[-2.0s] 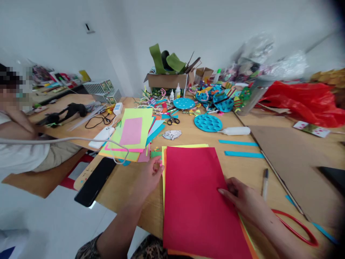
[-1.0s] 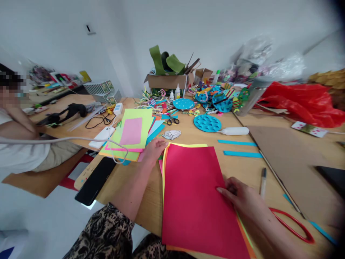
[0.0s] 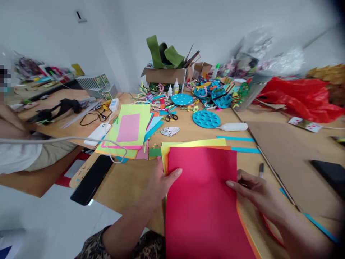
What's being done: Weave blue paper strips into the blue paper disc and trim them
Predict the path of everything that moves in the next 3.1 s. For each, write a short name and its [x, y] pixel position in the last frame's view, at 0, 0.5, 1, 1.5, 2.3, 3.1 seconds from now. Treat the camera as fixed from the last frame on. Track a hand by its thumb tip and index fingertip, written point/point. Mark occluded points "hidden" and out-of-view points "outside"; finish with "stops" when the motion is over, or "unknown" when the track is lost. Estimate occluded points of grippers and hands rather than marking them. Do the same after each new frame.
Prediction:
stack of red, orange and yellow paper sheets: [204, 201] [186, 193] [177, 197] [175, 199] [175, 200] [170, 200]
lime green paper sheet: [202, 143] [202, 143] [202, 143] [207, 174] [250, 169] [257, 154]
left hand: [182, 169]/[178, 157] [161, 171]/[160, 165] [153, 179]/[151, 172] [151, 179]/[149, 171] [151, 178]/[150, 174] [146, 179]/[144, 172]
right hand: [227, 182]/[236, 188] [226, 169]/[229, 175] [210, 169]/[218, 164] [208, 171]/[215, 168] [276, 146]/[274, 145] [299, 136]/[293, 137]

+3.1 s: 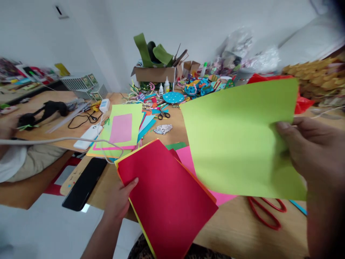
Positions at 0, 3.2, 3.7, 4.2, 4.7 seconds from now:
stack of red, orange and yellow paper sheets: [165, 196] hidden hidden [194, 195] [189, 188]
lime green paper sheet: [240, 144] hidden hidden [187, 168] [193, 183]
bright pink square paper: [197, 173] [175, 172] [215, 129] [211, 110] [179, 156]
bunch of green, red and yellow paper offcuts: [175, 150] [185, 201] [217, 157] [224, 149] [202, 166]
right hand: [275, 125]/[270, 127] [181, 167]/[182, 165] [225, 133]/[228, 132] [220, 116]/[217, 107] [190, 150]/[184, 145]

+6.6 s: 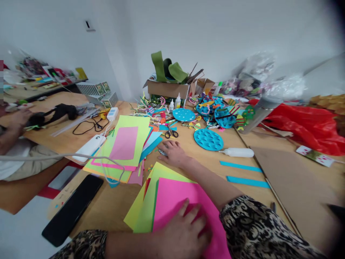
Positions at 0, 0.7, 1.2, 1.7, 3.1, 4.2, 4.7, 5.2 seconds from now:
pile of white paper fish cutouts: [163, 152] [200, 163] stops
red-handled scissors: outside outside outside outside outside outside [307, 258] [313, 204]
left hand: [206, 246]/[208, 233] [179, 217]/[183, 194] [155, 212]/[158, 189] [159, 242]/[162, 195] [182, 249]/[187, 209] [197, 215]/[195, 204] [196, 216]/[196, 204] [198, 219]/[196, 204]
right hand: [158, 158]/[158, 147] [210, 233]/[211, 190] outside/[197, 228] outside/[206, 220] [253, 201]/[251, 186] outside/[291, 251] [299, 256]/outside [244, 171]/[242, 169]

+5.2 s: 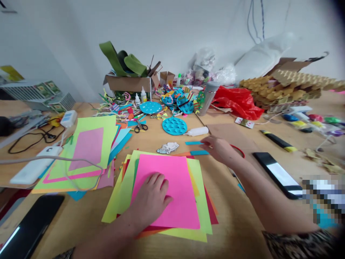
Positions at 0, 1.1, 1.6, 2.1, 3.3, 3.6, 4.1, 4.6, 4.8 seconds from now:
bright pink square paper: [164, 189] [164, 189] [162, 178] [173, 151] [181, 162] [188, 171] [163, 159] [161, 175] [161, 181]
left hand: [171, 197]/[168, 185] [170, 196]/[168, 185] [163, 182]/[164, 165] [146, 160]/[141, 161] [142, 181]/[153, 180] [139, 169]/[121, 154] [131, 157]/[115, 145] unknown
right hand: [201, 145]/[200, 145] [183, 164]/[185, 158] [186, 151]/[189, 153] [205, 140]/[209, 141] [217, 145]/[220, 145] [210, 145]/[208, 144] [194, 164]/[194, 165] [185, 193]/[184, 188] [181, 197]/[182, 192]

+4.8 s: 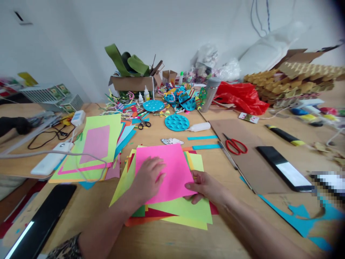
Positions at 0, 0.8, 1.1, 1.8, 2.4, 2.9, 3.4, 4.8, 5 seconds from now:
single white paper fish cutout: hidden [175, 139] [177, 135] [188, 161] [193, 168] [186, 180] hidden [182, 180] [182, 182]
left hand: [163, 172]/[167, 165] [171, 189]/[177, 184] [171, 189]/[177, 184] [172, 189]/[177, 183] [177, 207]/[177, 183] [177, 205]/[177, 185] [170, 189]/[174, 190] [176, 196]/[179, 190] [178, 198]/[183, 187]
right hand: [182, 186]/[183, 183] [174, 143]/[176, 140] [179, 131]/[182, 133] [191, 161]/[192, 159] [192, 166]/[191, 158] [189, 186]/[182, 176] [189, 172]/[190, 176] [190, 184]/[184, 184] [190, 186]/[184, 188]

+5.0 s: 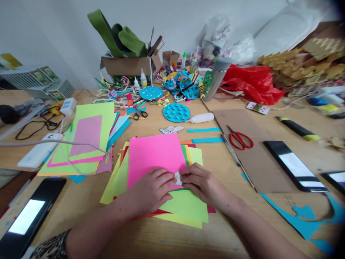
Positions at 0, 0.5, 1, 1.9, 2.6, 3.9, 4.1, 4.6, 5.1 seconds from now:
right hand: [186, 183]/[180, 185] [192, 172]/[184, 173] [190, 177]/[183, 172] [192, 174]/[184, 171] [189, 179]/[183, 174] [188, 179]/[183, 175] [189, 179]/[184, 174] [192, 172]/[185, 171] [189, 179]/[184, 172]

